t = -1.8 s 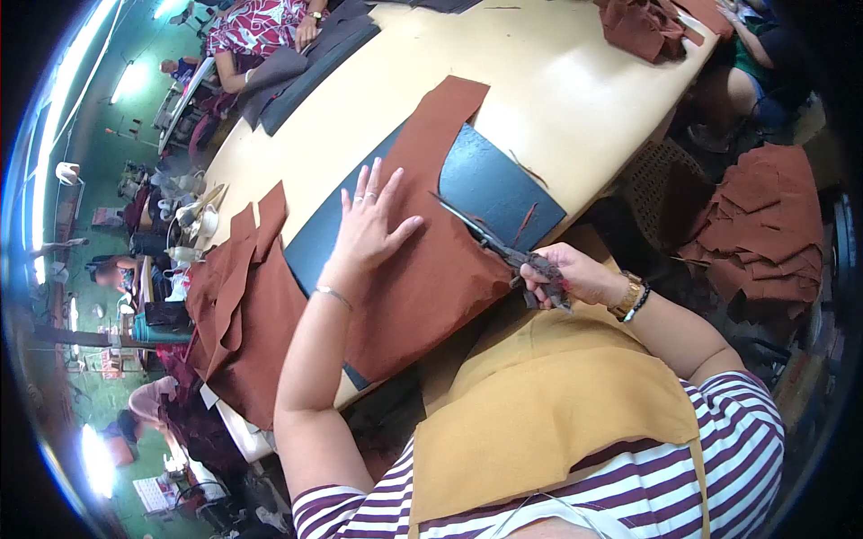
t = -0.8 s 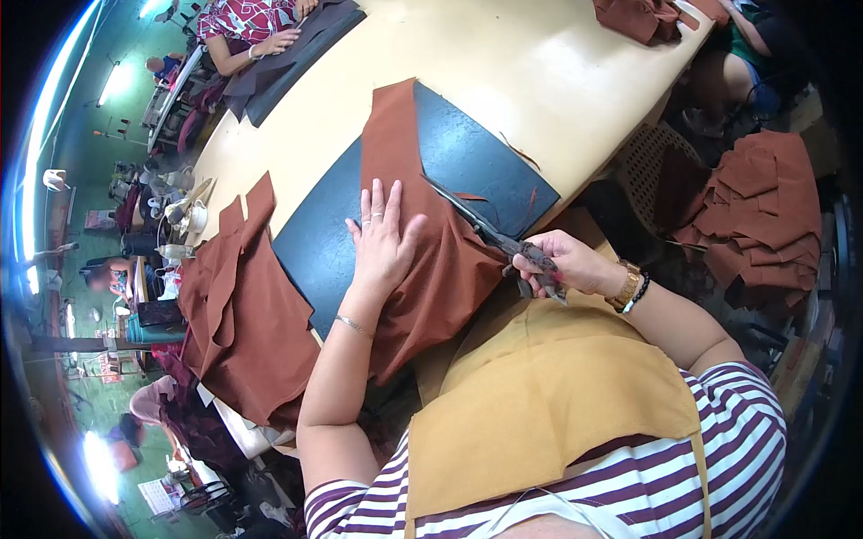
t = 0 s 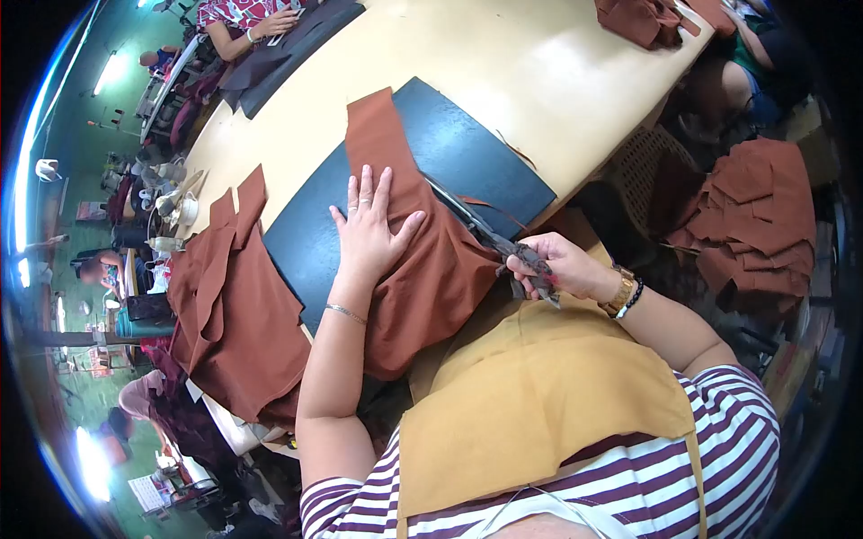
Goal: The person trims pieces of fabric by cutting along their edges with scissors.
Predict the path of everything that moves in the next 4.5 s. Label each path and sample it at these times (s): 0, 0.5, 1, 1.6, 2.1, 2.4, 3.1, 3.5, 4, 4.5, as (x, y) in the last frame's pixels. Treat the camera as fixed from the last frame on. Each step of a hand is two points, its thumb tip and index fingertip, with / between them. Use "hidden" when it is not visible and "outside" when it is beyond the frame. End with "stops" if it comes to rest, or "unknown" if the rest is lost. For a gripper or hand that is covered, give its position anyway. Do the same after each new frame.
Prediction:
large metal scissors with wrapped handles: (500, 244) (499, 244) (502, 244) (492, 243) (519, 215) (510, 211) (503, 220) (502, 222) (511, 223) (509, 221)
rust-brown fabric piece: (421, 267) (434, 271) (442, 279) (448, 281) (388, 260) (380, 271) (346, 283) (347, 287) stops
left hand: (421, 216)/(385, 172) (433, 224)/(394, 181) (444, 236)/(405, 190) (451, 246)/(416, 195) (382, 240)/(363, 184) (393, 135)/(363, 117) (409, 207)/(424, 184) unknown
right hand: (510, 259)/(519, 275) (508, 260)/(519, 275) (503, 259)/(517, 276) (497, 258)/(500, 274) (544, 225)/(534, 256) (538, 230)/(528, 257) (542, 226)/(539, 258) (540, 234)/(544, 263) (542, 244)/(547, 264) (539, 242)/(546, 263)

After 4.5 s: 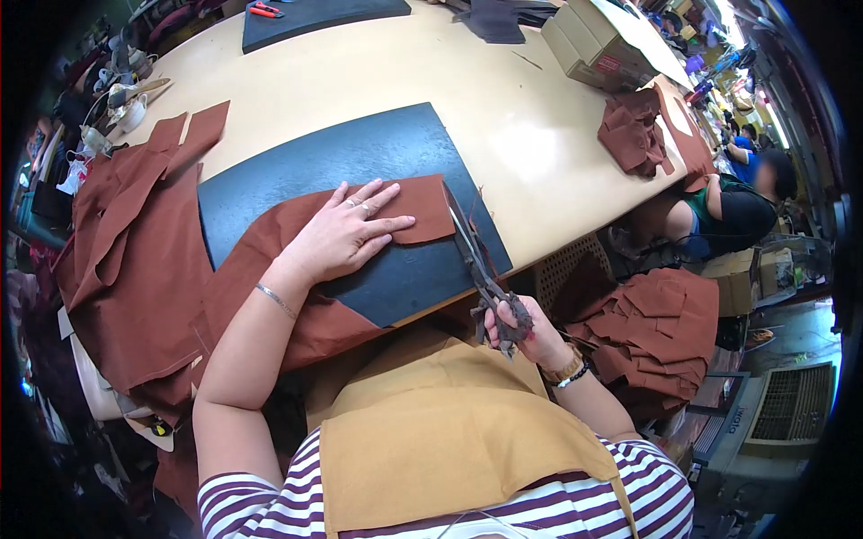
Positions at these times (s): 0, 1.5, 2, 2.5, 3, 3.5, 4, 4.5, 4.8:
large metal scissors with wrapped handles: (483, 278) (501, 267) (492, 180) (498, 177) (542, 173) (572, 169) stops
rust-brown fabric piece: (294, 290) (271, 285) (332, 273) (354, 297) (129, 253) (146, 234) stops
left hand: (385, 238)/(408, 221) (395, 246)/(416, 229) (417, 136)/(413, 106) (311, 336)/(319, 312) (65, 280)/(42, 278) (390, 225)/(381, 193) (398, 232)/(398, 198) stops
right hand: (496, 303)/(491, 323) (505, 298)/(501, 309) (494, 208)/(478, 222) (508, 198)/(488, 214) (546, 193)/(533, 201) (489, 213)/(480, 193) (598, 300)/(606, 293) (648, 354)/(663, 348) (684, 327)/(686, 329)

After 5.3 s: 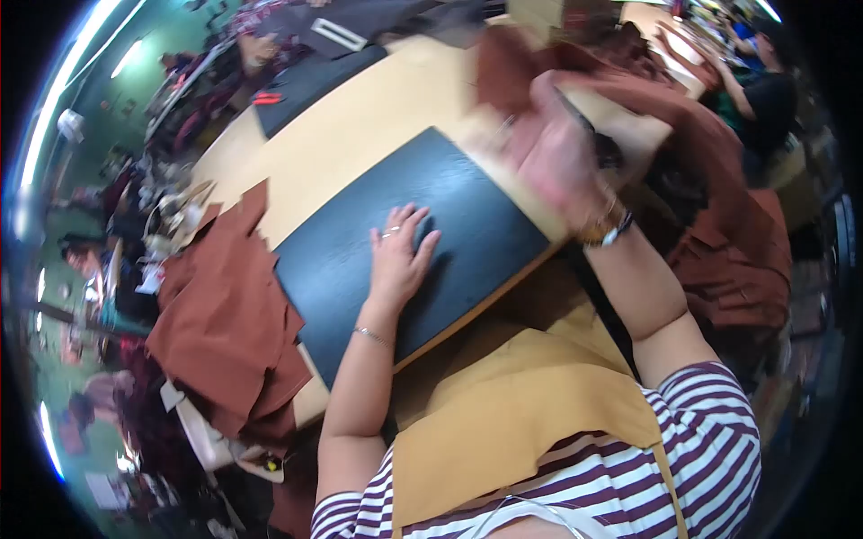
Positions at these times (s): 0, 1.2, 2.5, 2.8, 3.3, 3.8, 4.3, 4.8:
large metal scissors with wrapped handles: (585, 131) (585, 131) (587, 133) (588, 196) (533, 275) (538, 278) stops
rust-brown fabric piece: (634, 115) (361, 223) (304, 269) (303, 268) (304, 273) (303, 275) hidden hidden
left hand: (436, 235)/(423, 212) (348, 272)/(334, 262) (444, 263)/(442, 231) (452, 223)/(456, 209) (472, 259)/(461, 221) (477, 265)/(460, 221) unknown
right hand: (552, 79)/(507, 76) (584, 148)/(591, 130) (598, 155)/(605, 152) (602, 207)/(598, 220) (560, 291)/(546, 305) (546, 305)/(556, 308) (547, 309)/(554, 311) (549, 301)/(554, 306)

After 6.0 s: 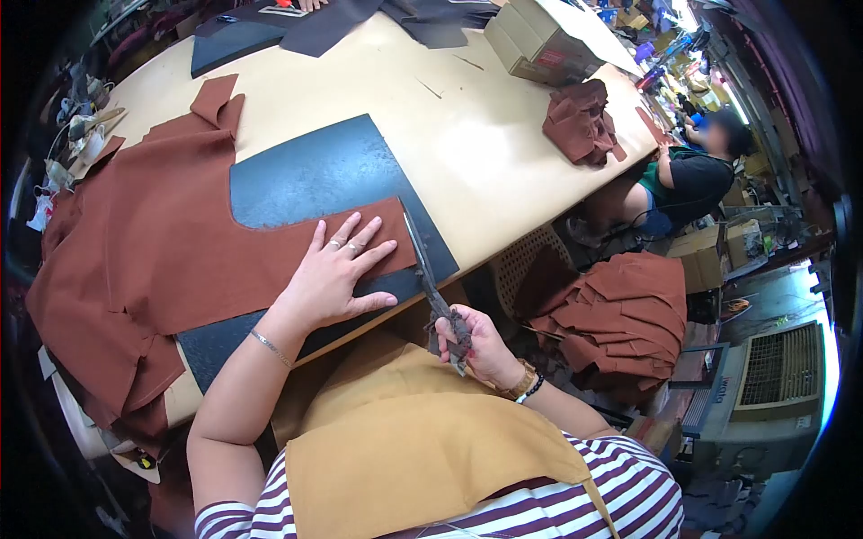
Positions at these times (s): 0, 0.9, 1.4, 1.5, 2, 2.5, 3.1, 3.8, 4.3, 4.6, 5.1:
large metal scissors with wrapped handles: (434, 295) (474, 279) (451, 312) (457, 313) (452, 336) (450, 338) (448, 331) (442, 334) (458, 342) (508, 300) (452, 337)
rust-brown fabric piece: (189, 236) (289, 176) (240, 206) (240, 205) (250, 214) stops
left hand: (395, 306)/(389, 243) (324, 215)/(315, 157) (340, 344)/(331, 271) (347, 342)/(348, 290) (339, 333)/(357, 310) (336, 331)/(351, 308) (349, 336)/(345, 296) (358, 324)/(365, 293) (361, 325)/(372, 296) (356, 325)/(371, 295) (363, 327)/(374, 300)
right hand: (441, 319)/(440, 327) (496, 305)/(473, 323) (476, 335)/(472, 349) (489, 337)/(485, 350) (498, 359)/(492, 370) (498, 364)/(488, 373) (492, 357)/(481, 370) (487, 364)/(482, 375) (519, 361)/(493, 380) (562, 331)/(520, 348) (486, 369)/(487, 375)

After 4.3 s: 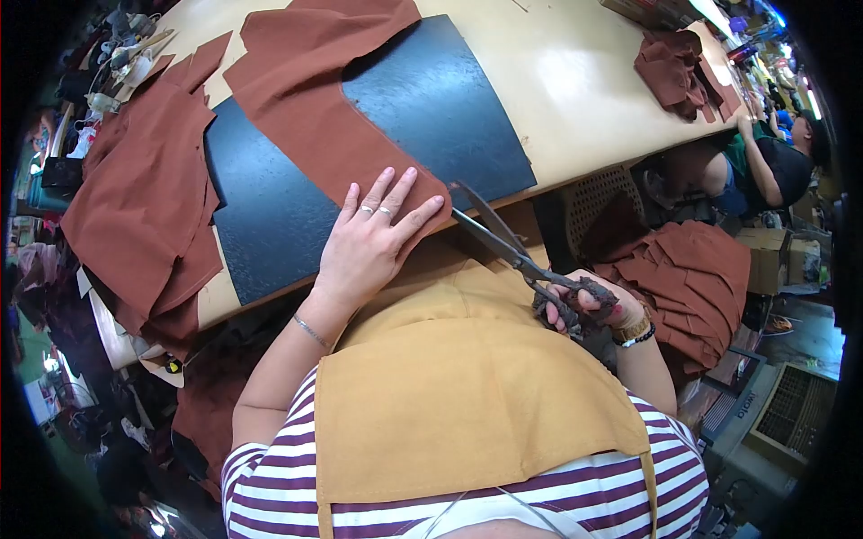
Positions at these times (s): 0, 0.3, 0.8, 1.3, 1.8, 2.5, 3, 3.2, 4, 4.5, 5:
large metal scissors with wrapped handles: (526, 264) (588, 229) (521, 258) (516, 253) (508, 253) (504, 249) (498, 244) (498, 244) (480, 229) (488, 246) (471, 242)
rust-brown fabric piece: (307, 102) (308, 101) (307, 103) (313, 88) (316, 87) (319, 86) (319, 89) (320, 90) (352, 64) (312, 89) (311, 104)
left hand: (421, 229)/(439, 198) (415, 229)/(438, 197) (423, 231)/(439, 202) (419, 231)/(442, 200) (421, 234)/(445, 203) (422, 238)/(446, 209) (426, 245)/(450, 216) (428, 246)/(451, 220) (346, 165)/(345, 124) (360, 177)/(330, 121) (389, 210)/(335, 141)
right hand: (590, 300)/(554, 316) (640, 277)/(589, 287) (551, 301)/(550, 309) (548, 303)/(547, 309) (533, 297)/(536, 304) (528, 289)/(530, 298) (512, 278)/(517, 288) (515, 282)/(520, 292) (504, 274)/(508, 283) (530, 282)/(533, 300) (497, 278)/(503, 288)

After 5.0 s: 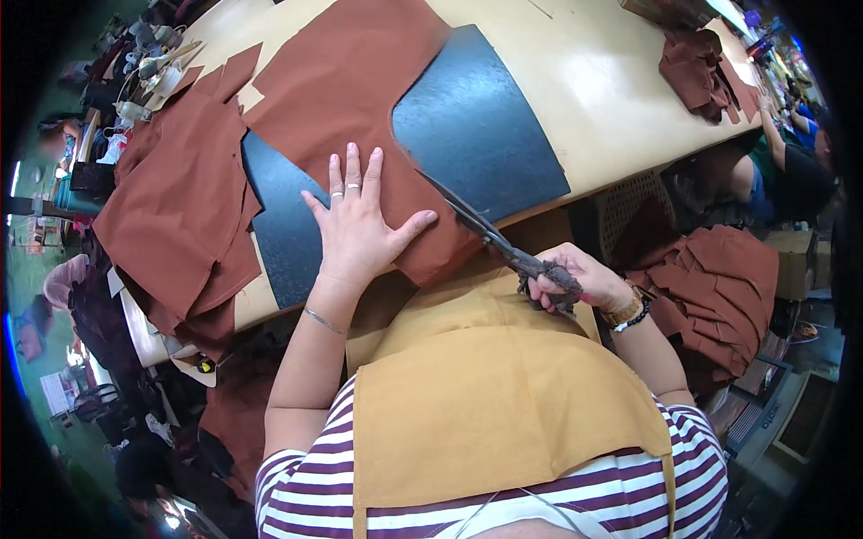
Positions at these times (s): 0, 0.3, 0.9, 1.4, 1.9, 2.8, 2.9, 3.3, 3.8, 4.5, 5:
large metal scissors with wrapped handles: (507, 249) (503, 248) (500, 245) (494, 237) (492, 236) (504, 239) (503, 237) (502, 234) (506, 229) stops
rust-brown fabric piece: (348, 115) (342, 121) (349, 123) (352, 123) (352, 124) (344, 139) (356, 136) (355, 106) (352, 103) (346, 99) hidden
left hand: (427, 218)/(373, 151) (429, 219)/(366, 153) (414, 211)/(369, 152) (409, 213)/(363, 148) (422, 225)/(369, 163) (426, 37)/(400, 21) (436, 18)/(398, 13) outside unknown
right hand: (533, 284)/(538, 294) (529, 290)/(533, 297) (521, 282)/(525, 291) (515, 276)/(519, 282) (514, 275)/(514, 282) (529, 275)/(535, 285) (528, 276)/(532, 287) (535, 270)/(529, 279) (535, 257)/(536, 272) (528, 251)/(534, 261) (528, 253)/(528, 260)

